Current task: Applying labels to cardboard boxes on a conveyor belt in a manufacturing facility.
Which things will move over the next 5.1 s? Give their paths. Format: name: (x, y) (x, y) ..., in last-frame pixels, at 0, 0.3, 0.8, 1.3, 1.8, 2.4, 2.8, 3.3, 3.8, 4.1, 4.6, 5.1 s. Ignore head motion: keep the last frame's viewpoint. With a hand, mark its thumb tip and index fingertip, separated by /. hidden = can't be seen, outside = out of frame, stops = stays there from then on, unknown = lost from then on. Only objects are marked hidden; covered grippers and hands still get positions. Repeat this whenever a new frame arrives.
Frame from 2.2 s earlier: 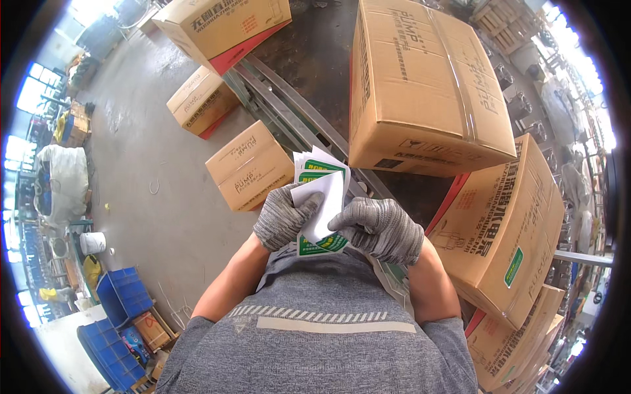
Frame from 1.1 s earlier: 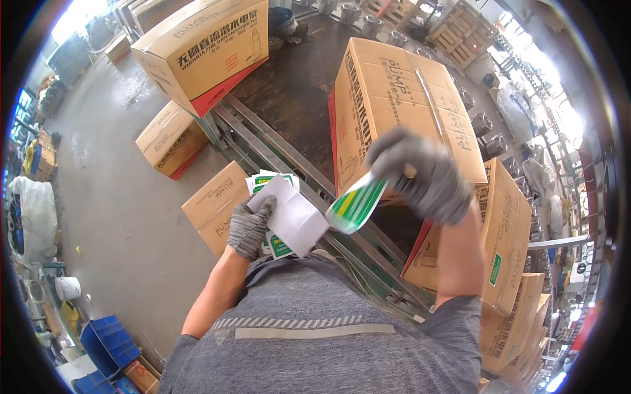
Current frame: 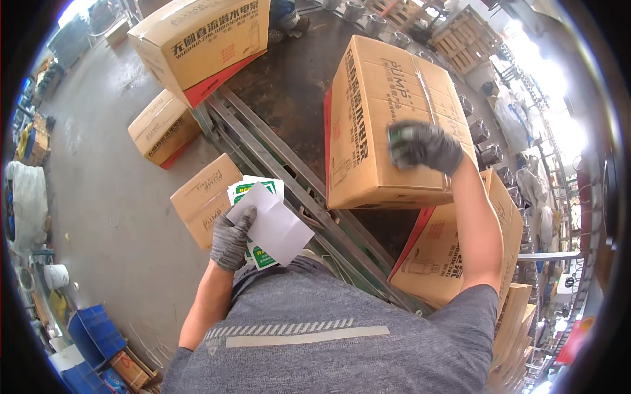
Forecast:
stack of green label sheets: (264, 219) (255, 217) (199, 223) (184, 218) (181, 194) (183, 182) (153, 179) (133, 199) (153, 236) (147, 253) (165, 253) (168, 243)
green sticker label: hidden hidden hidden (182, 203) (177, 184) (182, 161) (148, 166) (126, 184) (146, 202) (204, 208) (250, 198) (254, 209)
left hand: (253, 210)/(255, 205) (237, 208)/(241, 204) (187, 219)/(189, 211) (165, 216)/(172, 190) (174, 200)/(185, 193) (173, 181)/(170, 164) (155, 189)/(159, 183) (133, 209)/(137, 198) (148, 236)/(153, 231) (143, 251)/(148, 251) (161, 252)/(164, 250) (163, 243)/(165, 241)
right hand: (403, 144)/(391, 147) (353, 125)/(352, 114) (275, 168)/(280, 167) (185, 227)/(197, 201) (186, 198)/(194, 164) (199, 155)/(202, 150) (149, 180)/(155, 163) (131, 197)/(136, 190) (163, 207)/(164, 209) (215, 223)/(215, 220) (255, 207)/(256, 205) (266, 208)/(264, 202)

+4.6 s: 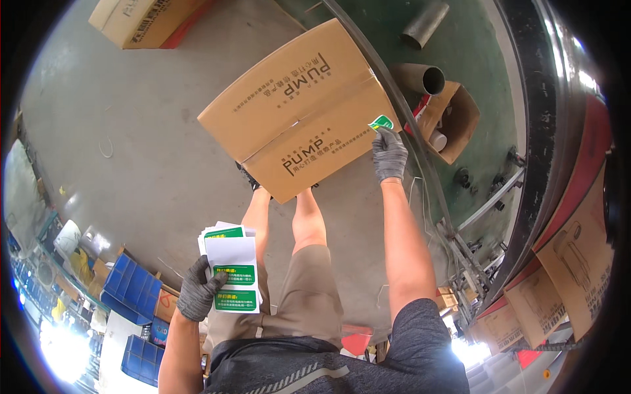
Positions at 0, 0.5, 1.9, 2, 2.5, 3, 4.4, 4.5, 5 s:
green sticker label: (381, 123) (374, 136) (379, 133) stops

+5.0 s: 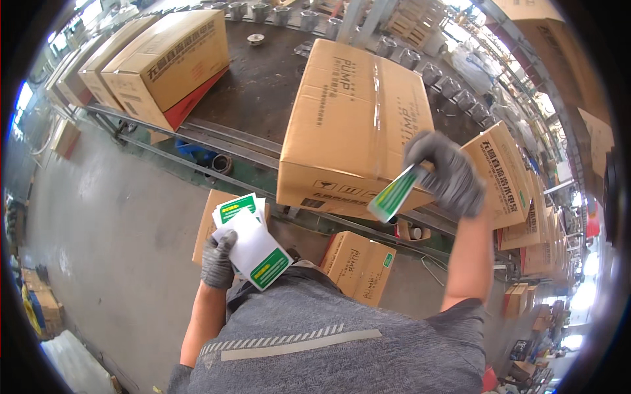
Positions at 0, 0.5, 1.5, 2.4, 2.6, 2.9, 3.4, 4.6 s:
stack of green label sheets: (248, 238) (258, 233) (253, 231) (216, 251) (212, 251) (207, 248) (208, 252) (239, 315)
green sticker label: (393, 195) (424, 164) hidden (401, 176) (401, 176) (401, 176) (401, 176) hidden
green sticker label: (269, 268) (277, 263) (279, 253) (237, 287) (234, 289) (233, 284) (236, 280) (252, 270)
left hand: (233, 233)/(238, 227) (241, 230)/(245, 222) (229, 227)/(235, 218) (229, 258)/(229, 251) (225, 258)/(220, 248) (216, 253)/(214, 250) (213, 253)/(213, 250) (236, 317)/(240, 322)
right hand: (412, 170)/(414, 164) (431, 148)/(426, 143) (381, 166)/(380, 145) (231, 281)/(212, 265) (231, 285)/(216, 274) (230, 280)/(221, 273) (232, 269)/(226, 267) (253, 263)/(248, 263)

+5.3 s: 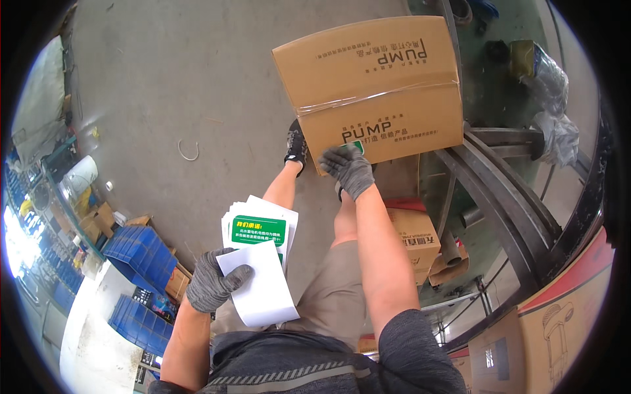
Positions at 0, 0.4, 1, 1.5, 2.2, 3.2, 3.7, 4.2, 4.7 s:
stack of green label sheets: (258, 258) (257, 279) (37, 211) hidden hidden hidden hidden hidden hidden
left hand: (252, 269)/(248, 262) (240, 294)/(244, 270) (55, 238)/(61, 211) unknown
right hand: (349, 142)/(335, 149) (394, 137)/(382, 139) (31, 286)/(45, 183) unknown

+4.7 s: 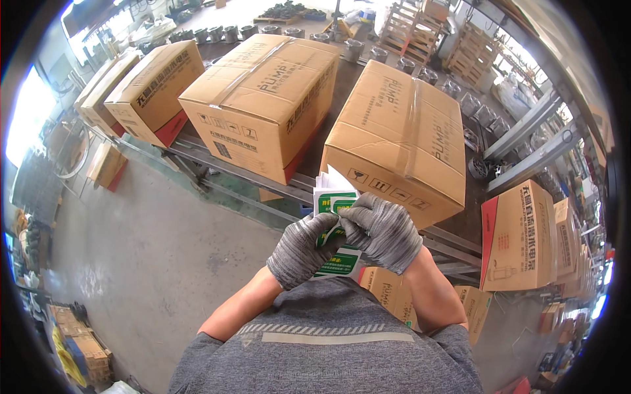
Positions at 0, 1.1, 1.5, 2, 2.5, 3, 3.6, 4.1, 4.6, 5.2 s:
stack of green label sheets: (335, 222) (340, 223) (316, 228) (314, 230) (322, 226) (324, 218) (278, 218) (255, 213) (259, 199) (238, 200)
green sticker label: (342, 207) (405, 197) (464, 164) (456, 173) stops
green sticker label: hidden hidden (321, 227) (319, 230) (327, 226) (327, 213) (271, 195) (244, 193) (250, 181) (254, 115)
left hand: (342, 240)/(337, 221) (338, 228)/(332, 211) (310, 228)/(306, 214) (307, 232)/(301, 219) (314, 222)/(309, 215) (313, 219)/(310, 210) (279, 225)/(275, 207) (262, 223)/(257, 207) (267, 211)/(261, 198) (229, 200)/(222, 192)
right hand: (344, 224)/(346, 215) (436, 191)/(424, 190) (474, 172)/(470, 172) (471, 178)/(465, 177) (470, 186)/(453, 196) (347, 212)/(351, 208) (272, 218)/(275, 195) (253, 203)/(256, 198) (256, 194)/(258, 186) (279, 121)/(278, 115)

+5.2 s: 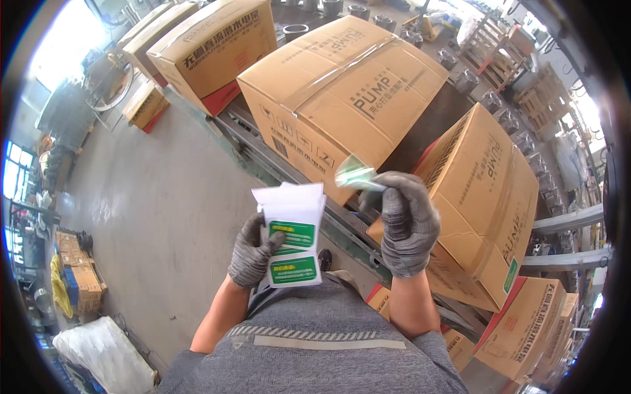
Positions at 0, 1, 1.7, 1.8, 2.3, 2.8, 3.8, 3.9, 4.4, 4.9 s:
stack of green label sheets: (292, 234) (237, 181) (198, 170) (191, 169) (166, 166) (164, 123) (143, 102) (142, 102) (151, 109) (151, 113)
green sticker label: (357, 177) (376, 138) (375, 128) (375, 128) (375, 128) (375, 128) hidden hidden hidden hidden
green sticker label: (292, 234) (236, 185) (204, 176) (191, 175) (169, 176) (166, 133) (141, 111) (141, 110) (127, 79) (212, 44)
left hand: (283, 234)/(274, 216) (228, 186)/(227, 169) (193, 176)/(197, 164) (185, 177)/(188, 165) (157, 159)/(173, 160) (149, 123)/(169, 125) (143, 108)/(151, 106) (142, 106)/(150, 105) (144, 103)/(152, 102) (143, 110)/(149, 109)
right hand: (384, 190)/(385, 179) (382, 134)/(378, 127) (201, 175)/(220, 160) (191, 176)/(208, 165) (169, 163)/(169, 145) (166, 120)/(162, 108) (138, 98)/(137, 95) (138, 97)/(136, 94) (134, 69)/(133, 65) (213, 39)/(213, 35)

